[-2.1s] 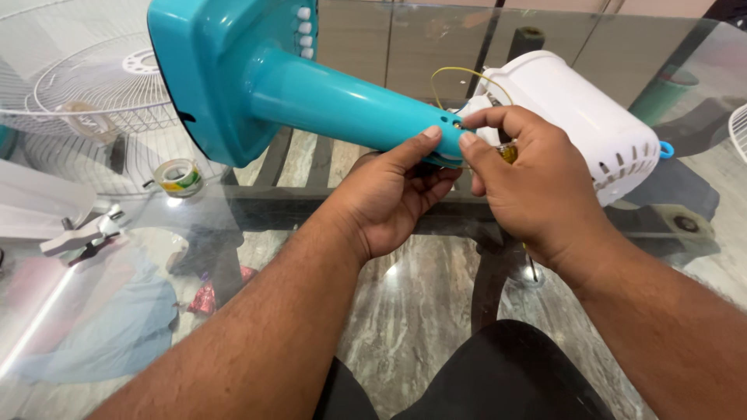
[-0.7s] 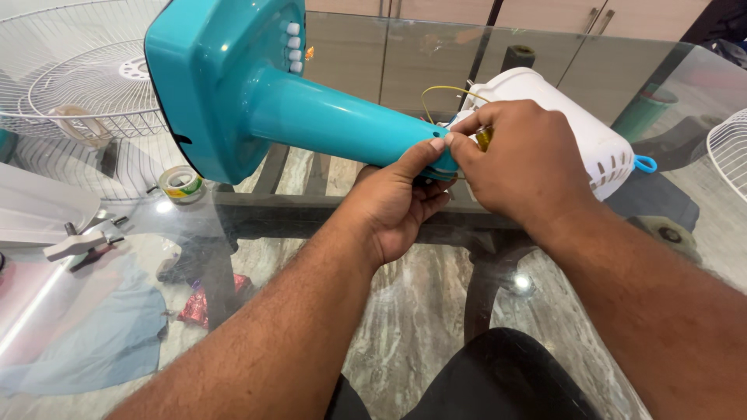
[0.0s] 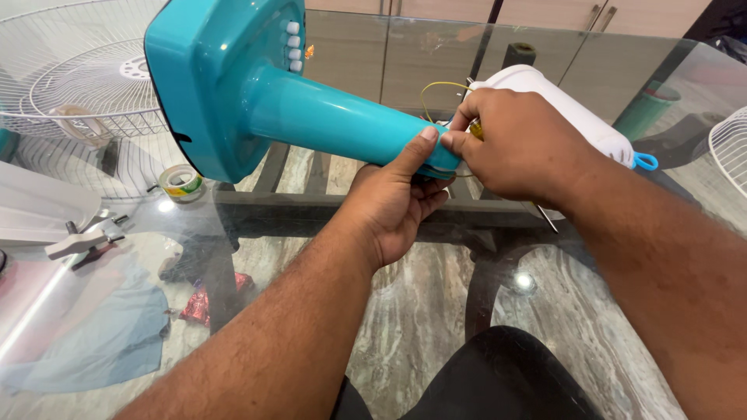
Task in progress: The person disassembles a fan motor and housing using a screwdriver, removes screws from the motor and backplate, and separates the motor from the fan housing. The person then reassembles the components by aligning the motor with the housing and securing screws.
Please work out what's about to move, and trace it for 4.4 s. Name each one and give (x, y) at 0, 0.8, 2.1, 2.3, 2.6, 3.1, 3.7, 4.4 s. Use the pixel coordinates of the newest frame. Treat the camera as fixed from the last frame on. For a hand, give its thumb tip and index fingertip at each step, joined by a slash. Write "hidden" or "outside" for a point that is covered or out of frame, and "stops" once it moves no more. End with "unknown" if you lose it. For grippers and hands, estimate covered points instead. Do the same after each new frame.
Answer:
yellow screwdriver: (481, 135) (482, 208) (460, 246) stops
left hand: (431, 129)/(442, 141) (436, 149)/(437, 154) (166, 211)/(146, 207) (166, 211)/(145, 209) (152, 209)/(135, 214) (82, 209)/(88, 188) (130, 225)/(115, 231) (111, 227)/(116, 232)
right hand: (449, 141)/(463, 136) (445, 197)/(465, 184) (420, 251)/(427, 235) stops

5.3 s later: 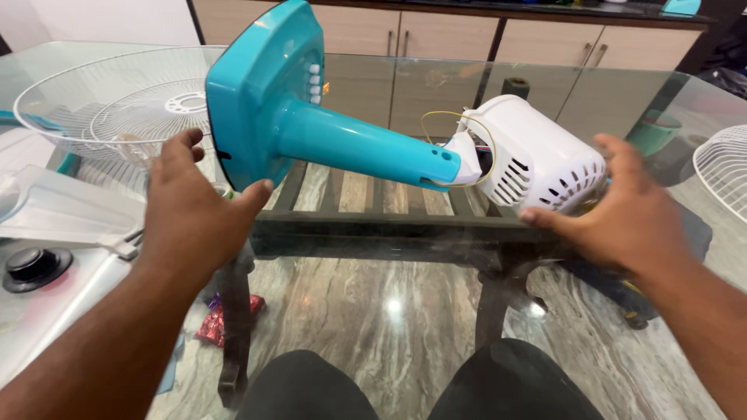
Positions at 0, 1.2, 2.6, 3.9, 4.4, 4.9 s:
teal fan stand with black base plate: (301, 128) (302, 140) (305, 134) (292, 123) (319, 122) (337, 113)
white fan motor with wires: (537, 157) (545, 166) (541, 174) (531, 178) (528, 186) (514, 195)
left hand: (264, 185)/(192, 132) (276, 186)/(232, 173) (320, 198)/(302, 192) (425, 159)/(404, 163) (418, 170)/(420, 168) (381, 164)/(399, 169)
right hand: (530, 213)/(617, 139) (532, 225)/(612, 167) (570, 190)/(612, 194) (533, 225)/(606, 199) (587, 197)/(591, 197) (590, 204)/(587, 226)

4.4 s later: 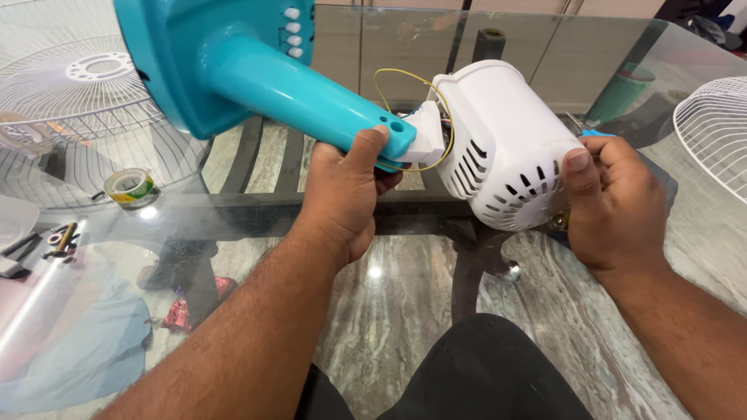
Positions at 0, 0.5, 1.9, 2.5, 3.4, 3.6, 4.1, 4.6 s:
teal fan stand with black base plate: (251, 72) (275, 61) (304, 35) (300, 39) (330, 58) (323, 44) (287, 51) (286, 40)
white fan motor with wires: (508, 144) (494, 155) (497, 178) (502, 178) (496, 177) (497, 176) (492, 178) (513, 179)
left hand: (379, 129)/(382, 127) (334, 124)/(358, 129) (276, 100)/(248, 117) (248, 107)/(279, 117) (335, 146)/(328, 180) (281, 103)/(290, 140) (226, 128)/(241, 129) (237, 135)/(237, 133)
right hand: (571, 153)/(570, 154) (575, 161)/(566, 185) (574, 158)/(560, 206) (579, 162)/(554, 201) (568, 156)/(549, 195) (567, 157)/(544, 190) (562, 162)/(540, 194) (585, 156)/(574, 198)

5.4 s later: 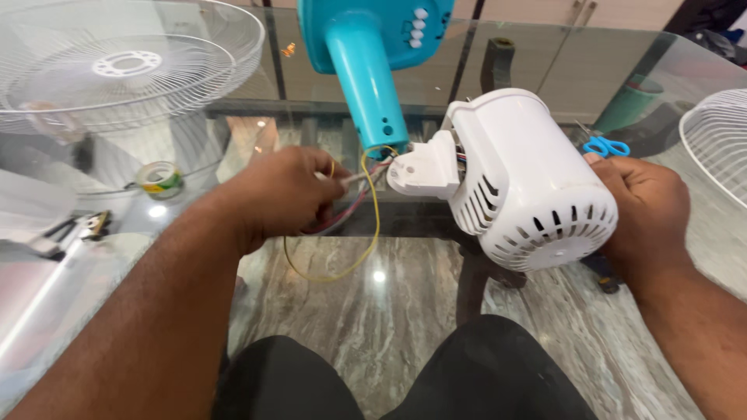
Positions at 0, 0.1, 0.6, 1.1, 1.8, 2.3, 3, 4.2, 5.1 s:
white fan motor with wires: (529, 177) (529, 179) (517, 172) (485, 181) (434, 219) (461, 206) (342, 212) (323, 135) (318, 136)
yellow screwdriver: hidden hidden hidden hidden (517, 303) (528, 294) hidden (561, 259) (561, 259)
left hand: (342, 187)/(344, 194) (329, 211)/(335, 210) (288, 208)/(275, 242) (295, 116)/(308, 136) (519, 193)/(467, 82) (492, 263)/(409, 156) (264, 206)/(296, 137) (308, 163)/(276, 99) (255, 154)/(235, 150)
right hand: (587, 157)/(572, 182) (586, 157)/(574, 179) (582, 151)/(570, 185) (560, 179)/(551, 211) (447, 333)/(490, 282) (472, 304)/(498, 269) (519, 203)/(541, 210) (401, 196)/(394, 128) (429, 160)/(445, 150)

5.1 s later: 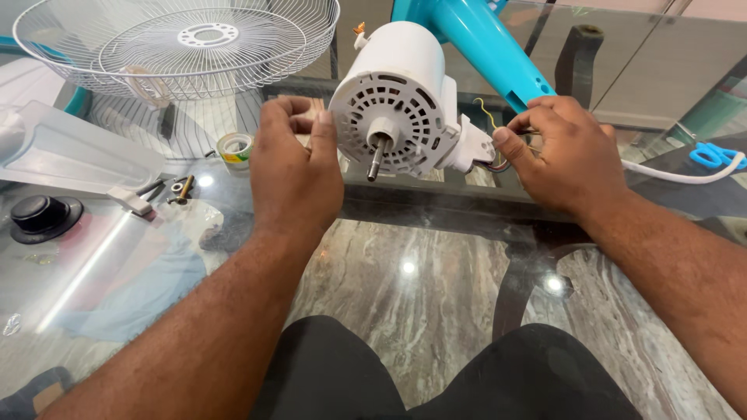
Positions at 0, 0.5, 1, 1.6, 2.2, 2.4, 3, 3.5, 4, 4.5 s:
teal fan stand with black base plate: (473, 26) (481, 33) (483, 43) (565, 21) (545, 31) (534, 63) outside (349, 9) (443, 61) (429, 61)
white fan motor with wires: (393, 99) (380, 85) (388, 89) (404, 89) (512, 115) (512, 115) (512, 86) (568, 62) (639, 57) (639, 57)
left hand: (328, 113)/(308, 108) (361, 126)/(363, 109) (365, 125)/(371, 112) (370, 152)/(325, 73) (355, 48)/(436, 82) (353, 59)/(410, 69) outside (291, 56)/(315, 44) (381, 116)/(333, 78) (357, 132)/(325, 95)
right hand: (501, 139)/(517, 131) (545, 108)/(568, 86) (522, 119)/(552, 65) (674, 60)/(674, 38) outside/(654, 52) (723, 53)/(643, 58) (473, 165)/(489, 107) (570, 117)/(584, 98) (616, 127)/(649, 74) (632, 261)/(648, 231)

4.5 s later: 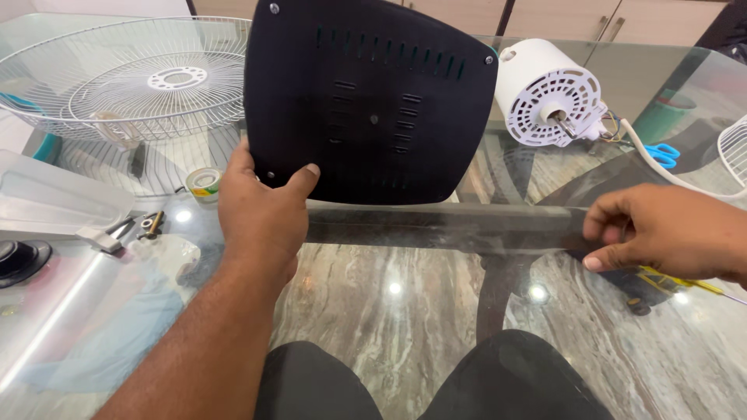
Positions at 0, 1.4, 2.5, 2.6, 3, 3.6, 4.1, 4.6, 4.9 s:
teal fan stand with black base plate: (371, 107) (423, 103) (422, 93) (421, 96) (419, 95) (417, 98) stops
yellow screwdriver: (677, 280) (463, 187) (360, 246) (365, 244) (375, 236) (381, 237) stops
left hand: (315, 170)/(284, 138) (336, 202)/(329, 167) (337, 199)/(310, 118) (340, 202)/(306, 130) (337, 199)/(306, 134) (344, 194)/(316, 143) (350, 195)/(325, 158) (343, 196)/(326, 161) (344, 196)/(329, 164)
right hand: (581, 268)/(593, 239) (504, 172)/(499, 175) (379, 243)/(359, 233) (385, 238)/(361, 237) (393, 231)/(363, 232) (405, 233)/(371, 232) (406, 233)/(374, 234) (410, 235)/(372, 235) (402, 222)/(373, 234)

